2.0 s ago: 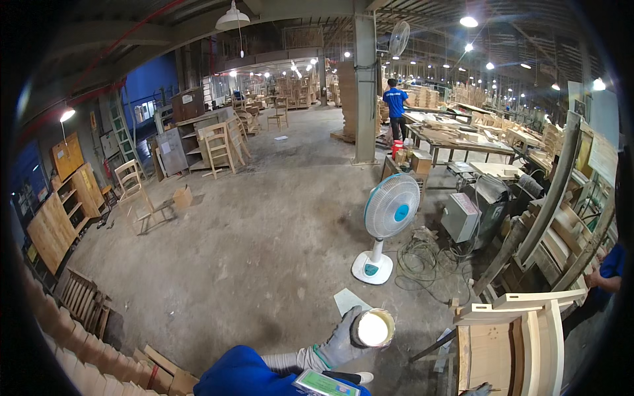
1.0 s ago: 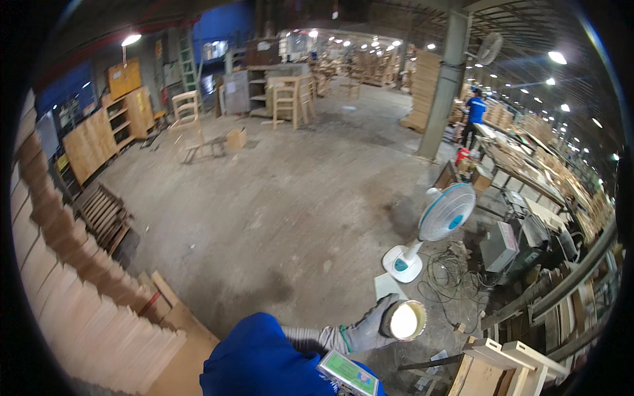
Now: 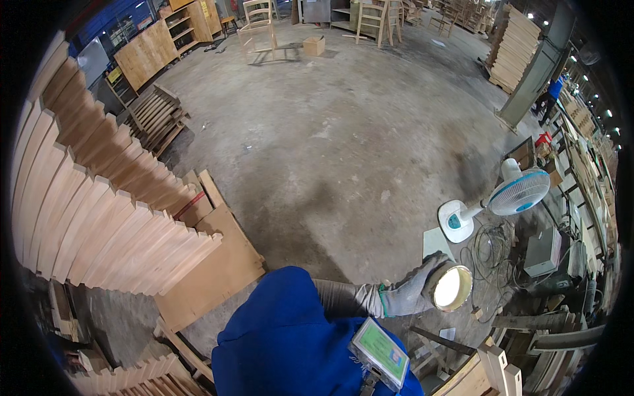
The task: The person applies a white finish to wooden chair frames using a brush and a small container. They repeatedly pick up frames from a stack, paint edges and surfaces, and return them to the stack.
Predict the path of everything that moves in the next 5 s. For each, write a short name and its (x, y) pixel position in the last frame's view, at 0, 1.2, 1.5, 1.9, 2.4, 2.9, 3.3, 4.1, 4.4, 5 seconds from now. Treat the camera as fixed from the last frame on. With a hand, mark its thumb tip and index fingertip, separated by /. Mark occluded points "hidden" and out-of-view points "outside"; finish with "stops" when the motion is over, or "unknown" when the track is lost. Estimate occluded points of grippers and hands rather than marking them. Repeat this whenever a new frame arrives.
small cup of white finish: (451, 287) (449, 295) (449, 294) (445, 291) (444, 289) (339, 230) (272, 218) (406, 266) (400, 261) (393, 259)
gray-green sandpaper sheet: (436, 245) (438, 251) (438, 251) (437, 249) (437, 248) (329, 206) (253, 206) (409, 233) (398, 230) (392, 227)
left hand: (437, 259)/(451, 265) (444, 269)/(456, 275) (452, 295)/(458, 266) (443, 313)/(455, 276) (442, 312)/(454, 276) (332, 213)/(347, 220) (261, 207)/(275, 205) (408, 242)/(424, 257) (401, 243)/(413, 252) (395, 240)/(408, 251)

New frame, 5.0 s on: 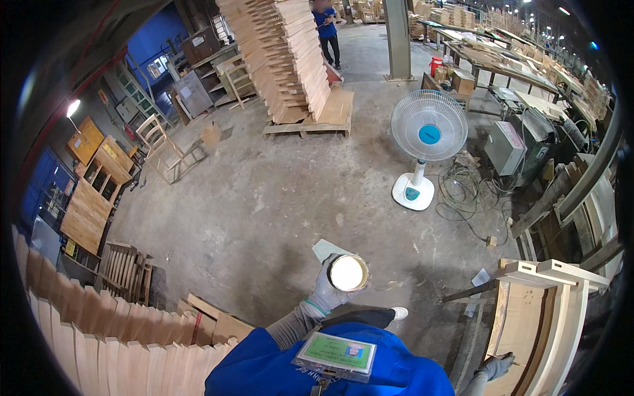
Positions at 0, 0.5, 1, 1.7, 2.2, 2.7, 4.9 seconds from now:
small cup of white finish: (348, 273) (352, 275) (339, 280) (277, 254) (275, 248) (282, 242) (334, 230)
gray-green sandpaper sheet: (327, 250) (330, 253) (317, 259) (251, 243) (245, 245) (251, 243) (293, 220)
left hand: (336, 259)/(357, 258) (337, 259)/(357, 257) (327, 264)/(350, 264) (263, 246)/(281, 236) (256, 244)/(280, 234) (262, 237)/(276, 226) (311, 226)/(335, 213)

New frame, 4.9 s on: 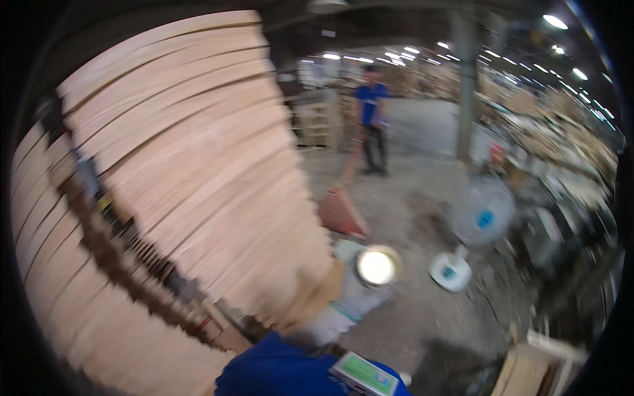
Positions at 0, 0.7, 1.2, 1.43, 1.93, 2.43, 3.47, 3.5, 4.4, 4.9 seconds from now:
small cup of white finish: (377, 266) (506, 288) (528, 313) (503, 312) (533, 329) hidden hidden hidden hidden hidden
gray-green sandpaper sheet: (348, 251) (510, 265) (542, 292) (516, 286) (547, 307) hidden hidden hidden hidden hidden
left hand: (360, 258)/(381, 254) (506, 298)/(518, 287) (530, 319)/(536, 312) (503, 319)/(513, 310) (545, 314)/(544, 335) unknown

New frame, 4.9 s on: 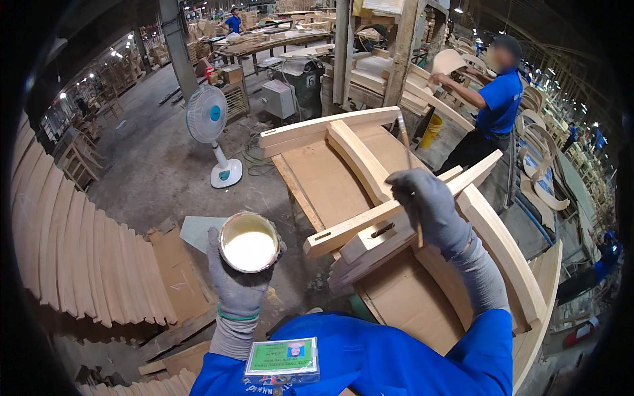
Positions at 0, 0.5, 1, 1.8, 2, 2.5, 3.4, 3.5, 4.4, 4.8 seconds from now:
small cup of white finish: (249, 243) (251, 241) (248, 242) (245, 246) (250, 243) (307, 232) (324, 223) (325, 223) (317, 233) (323, 235)
thin wooden brush: (411, 178) (375, 223) (394, 211) (395, 225) (436, 177) (432, 213) (401, 248) (400, 254) (434, 192) (436, 191)
gray-green sandpaper sheet: (201, 233) (203, 229) (203, 232) (199, 236) (202, 232) (252, 206) (261, 205) (263, 205) (266, 213) (270, 213)
left hand: (211, 234)/(244, 216) (217, 234)/(243, 214) (212, 235)/(240, 216) (210, 238)/(238, 218) (215, 236)/(244, 218) (260, 211)/(300, 201) (272, 210)/(311, 189) (274, 208)/(317, 189) (280, 216)/(316, 206) (285, 220)/(319, 209)
right hand: (399, 195)/(392, 180) (373, 242)/(365, 231) (387, 235)/(376, 217) (390, 224)/(377, 215) (421, 182)/(415, 170) (431, 217)/(430, 202) (404, 253)/(411, 241) (408, 252)/(414, 244) (425, 182)/(426, 190) (423, 183)/(425, 190)

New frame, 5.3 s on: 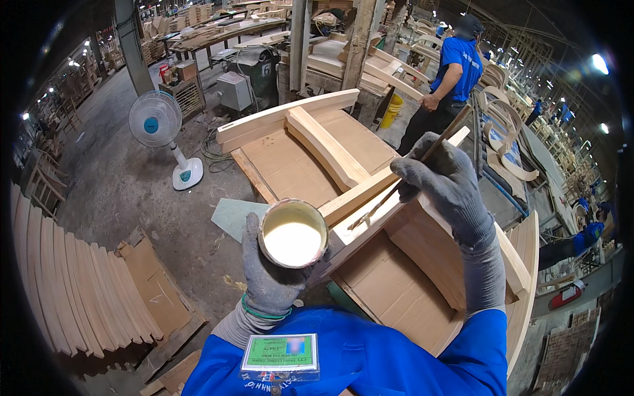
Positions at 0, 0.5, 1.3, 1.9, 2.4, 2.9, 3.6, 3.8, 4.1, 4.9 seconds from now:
small cup of white finish: (293, 235) (292, 235) (293, 236) (293, 237) (294, 238) (290, 238) (292, 237) (292, 235) (290, 230) (364, 279)
thin wooden brush: (414, 168) (406, 171) (390, 183) (398, 177) (403, 175) (395, 187) (408, 232) (409, 229) (413, 235) (439, 342)
gray-green sandpaper sheet: (234, 217) (233, 218) (234, 216) (234, 216) (234, 217) (233, 217) (236, 213) (237, 209) (238, 201) (312, 212)
left hand: (254, 224)/(285, 205) (253, 222)/(287, 206) (248, 222)/(291, 205) (249, 224)/(290, 205) (251, 223)/(289, 207) (247, 224)/(285, 207) (250, 222)/(289, 207) (251, 218)/(292, 205) (249, 209)/(293, 202) (324, 225)/(374, 221)
right hand: (399, 161)/(407, 168) (386, 175)/(390, 177) (371, 200)/(385, 194) (380, 190)/(388, 190) (387, 180)/(393, 185) (398, 181)/(395, 181) (414, 230)/(420, 225) (414, 230)/(419, 224) (417, 236)/(423, 231) (426, 353)/(451, 343)

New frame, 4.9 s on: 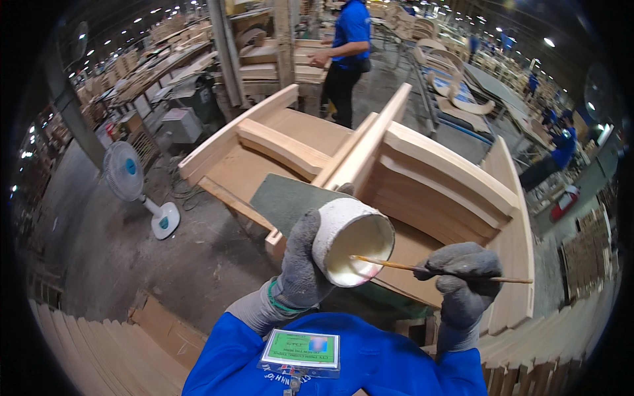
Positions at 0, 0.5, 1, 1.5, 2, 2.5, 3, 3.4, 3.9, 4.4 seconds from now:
small cup of white finish: (354, 244) (472, 283) (500, 281) (487, 265) (473, 260) (468, 254) (468, 251) (469, 252) (467, 249) (463, 246)
thin wooden brush: (442, 272) (513, 340) (501, 350) (570, 328) (562, 314) (564, 298) (561, 288) (559, 284) (556, 277) (555, 274)
gray-green sandpaper sheet: (287, 201) (437, 239) (474, 242) (475, 226) (464, 221) (458, 215) (458, 214) (458, 214) (457, 211) (451, 209)
left hand: (300, 207)/(345, 191) (457, 251)/(476, 239) (488, 258)/(506, 250) (484, 248)/(494, 241) (467, 231)/(482, 238) (461, 225)/(476, 232) (464, 230)/(474, 232) (464, 227)/(475, 233) (460, 223)/(475, 230) (455, 217)/(472, 230)
right hand: (434, 285)/(453, 269) (514, 343)/(525, 337) (496, 346)/(503, 346) (571, 315)/(568, 319) (558, 304)/(555, 309) (559, 288)/(558, 292) (556, 281)/(554, 290) (553, 277)/(551, 287) (544, 278)/(550, 283) (541, 278)/(551, 280)

